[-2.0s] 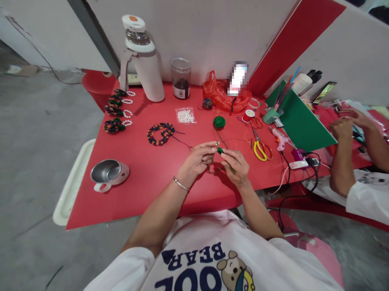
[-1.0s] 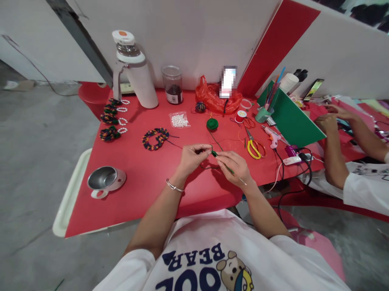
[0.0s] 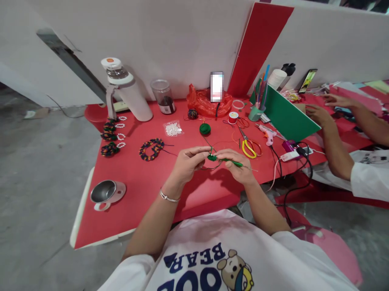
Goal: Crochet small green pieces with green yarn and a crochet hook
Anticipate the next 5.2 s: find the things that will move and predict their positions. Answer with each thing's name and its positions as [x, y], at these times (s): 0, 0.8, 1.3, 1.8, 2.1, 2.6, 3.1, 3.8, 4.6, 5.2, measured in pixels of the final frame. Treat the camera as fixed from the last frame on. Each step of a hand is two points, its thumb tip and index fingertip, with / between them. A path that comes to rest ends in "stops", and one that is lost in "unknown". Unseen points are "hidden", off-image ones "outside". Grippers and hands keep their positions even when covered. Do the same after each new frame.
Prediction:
green-handled crochet hook: [232, 162] [235, 170] [241, 168] [239, 169] [240, 165] [232, 165] [226, 162] [220, 165] [222, 168] [224, 166]
small green crochet piece: [212, 158] [212, 165] [218, 165] [217, 166] [220, 160] [220, 153] [215, 153] [209, 153] [211, 155] [214, 159]
left hand: [210, 154]/[211, 150] [221, 154]/[216, 155] [218, 161]/[215, 155] [220, 163]/[215, 154] [220, 160]/[215, 151] [221, 153]/[213, 143] [216, 153]/[208, 141] [209, 151]/[209, 143] [210, 155]/[206, 138] [214, 158]/[206, 138]
right hand: [225, 163]/[216, 158] [225, 173]/[216, 168] [235, 172]/[226, 167] [229, 173]/[220, 168] [232, 171]/[224, 162] [226, 166]/[221, 154] [219, 163]/[216, 151] [213, 161]/[208, 150] [215, 166]/[206, 158] [214, 178]/[212, 163]

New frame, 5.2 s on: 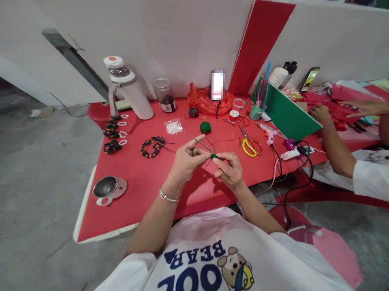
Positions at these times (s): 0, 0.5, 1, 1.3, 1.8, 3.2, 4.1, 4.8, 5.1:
green-handled crochet hook: [223, 163] [229, 168] [233, 168] [236, 172] [238, 177] [237, 167] [231, 168] [240, 171] [246, 173]
small green crochet piece: [213, 156] [210, 159] [208, 160] [208, 162] [207, 167] [210, 167] [212, 161] [208, 166] [208, 169]
left hand: [213, 155]/[206, 135] [209, 157]/[205, 138] [206, 159]/[205, 140] [205, 161]/[208, 142] [205, 166]/[212, 147] [210, 167]/[214, 145] [215, 161]/[211, 140] [209, 167]/[213, 146] [209, 170]/[216, 151]
right hand: [213, 174]/[211, 160] [217, 175]/[213, 165] [224, 174]/[217, 166] [226, 176]/[219, 169] [226, 183]/[219, 175] [232, 167]/[224, 166] [225, 172]/[217, 161] [234, 182]/[226, 169] [241, 182]/[232, 171]

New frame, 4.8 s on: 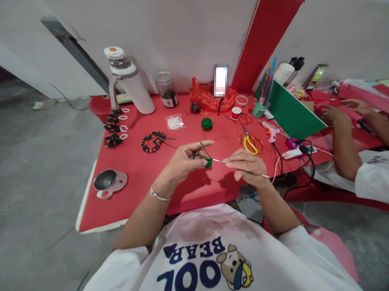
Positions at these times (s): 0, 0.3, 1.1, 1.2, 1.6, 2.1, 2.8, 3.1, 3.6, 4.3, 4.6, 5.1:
green-handled crochet hook: [241, 168] [247, 170] [229, 154] [227, 153] [207, 140] [202, 137] [200, 137] [201, 137] [204, 139] [205, 142] stops
small green crochet piece: [208, 162] [208, 165] [217, 155] [216, 155] [198, 146] [195, 145] stops
left hand: [209, 164]/[214, 143] [209, 166]/[217, 147] [217, 155]/[217, 153] [216, 155]/[216, 152] [198, 142]/[198, 145] [195, 140]/[194, 142] [193, 139]/[190, 142] [194, 140]/[190, 143] [194, 141]/[192, 144] [195, 140]/[193, 144] [194, 140]/[193, 142] [196, 143]/[192, 136]
right hand: [233, 179]/[226, 165] [241, 180]/[232, 168] [219, 155]/[219, 151] [217, 154]/[216, 151] [197, 145]/[200, 138] [195, 144]/[196, 137] [198, 145]/[197, 140] [198, 145]/[197, 141] [199, 140]/[196, 141] [198, 142]/[198, 142] [198, 141]/[197, 143] [203, 138]/[198, 139]

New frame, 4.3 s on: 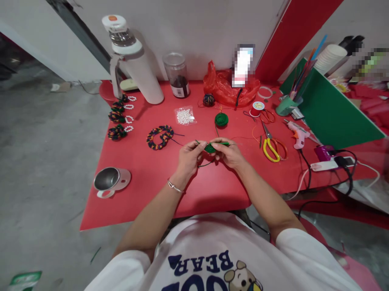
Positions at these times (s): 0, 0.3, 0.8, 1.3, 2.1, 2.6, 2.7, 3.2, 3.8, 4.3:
green-handled crochet hook: [220, 144] [222, 146] [224, 145] [225, 145] [226, 147] [224, 149] [224, 149] [223, 150] [222, 151] [219, 155]
left hand: [208, 143]/[205, 145] [207, 143]/[205, 144] [209, 146]/[205, 136] [205, 147]/[203, 138] [202, 146]/[201, 139] [202, 148]/[201, 139] [202, 147]/[201, 139] stops
right hand: [211, 144]/[210, 143] [213, 143]/[210, 144] [218, 141]/[212, 140] [221, 140]/[215, 143] [220, 144]/[214, 147] [217, 147]/[209, 149] [217, 147]/[209, 150] [216, 147]/[208, 150] [214, 149]/[206, 149] [208, 153]/[203, 148]

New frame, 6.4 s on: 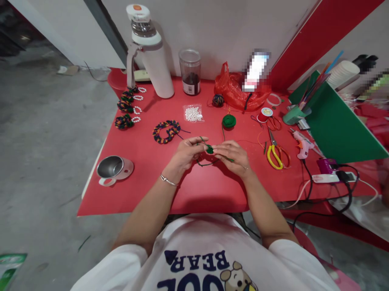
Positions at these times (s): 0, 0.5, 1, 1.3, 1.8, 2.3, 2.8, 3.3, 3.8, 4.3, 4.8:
green-handled crochet hook: [227, 158] [230, 158] [235, 151] [233, 150] [233, 149] [233, 148] [228, 154] [223, 159] [230, 163] [234, 170] [237, 176]
small green crochet piece: [209, 150] [207, 150] [211, 150] [213, 149] [211, 149] [211, 149] [214, 147] [210, 148] [208, 153] [206, 155] [205, 160]
left hand: [210, 147]/[208, 140] [208, 149]/[207, 141] [211, 149]/[211, 140] [213, 149]/[212, 139] [214, 149]/[213, 140] [214, 149]/[213, 137] [216, 146]/[211, 135] [210, 148]/[211, 136] [209, 154]/[212, 142] [209, 157]/[213, 147] [206, 162]/[214, 156]
right hand: [215, 156]/[210, 154] [219, 155]/[214, 155] [224, 150]/[221, 148] [224, 148]/[222, 145] [226, 147]/[224, 144] [225, 147]/[222, 144] [219, 150]/[214, 147] [214, 156]/[210, 152] [219, 163]/[215, 158] [222, 169]/[218, 164] [225, 176]/[220, 172]

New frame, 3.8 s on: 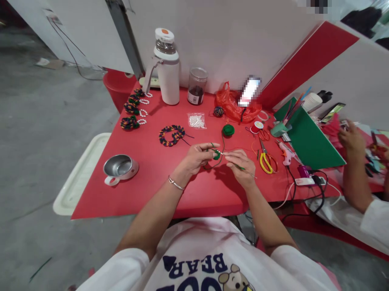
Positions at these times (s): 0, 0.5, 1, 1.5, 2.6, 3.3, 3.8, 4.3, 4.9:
green-handled crochet hook: [236, 164] [240, 170] [244, 173] [240, 168] [245, 168] [244, 166] [238, 169] [241, 167] [240, 165]
left hand: [218, 156]/[219, 146] [218, 158]/[220, 150] [215, 162]/[221, 158] [225, 160]/[224, 152] [223, 158]/[223, 152] [223, 158]/[222, 152] [222, 159]/[223, 150] [222, 157]/[222, 151] [219, 158]/[222, 157]
right hand: [226, 164]/[223, 159] [228, 169]/[227, 164] [233, 174]/[229, 171] [232, 165]/[227, 163] [236, 164]/[231, 163] [236, 161]/[231, 160] [228, 163]/[223, 159] [233, 164]/[227, 160] [231, 162]/[226, 162]

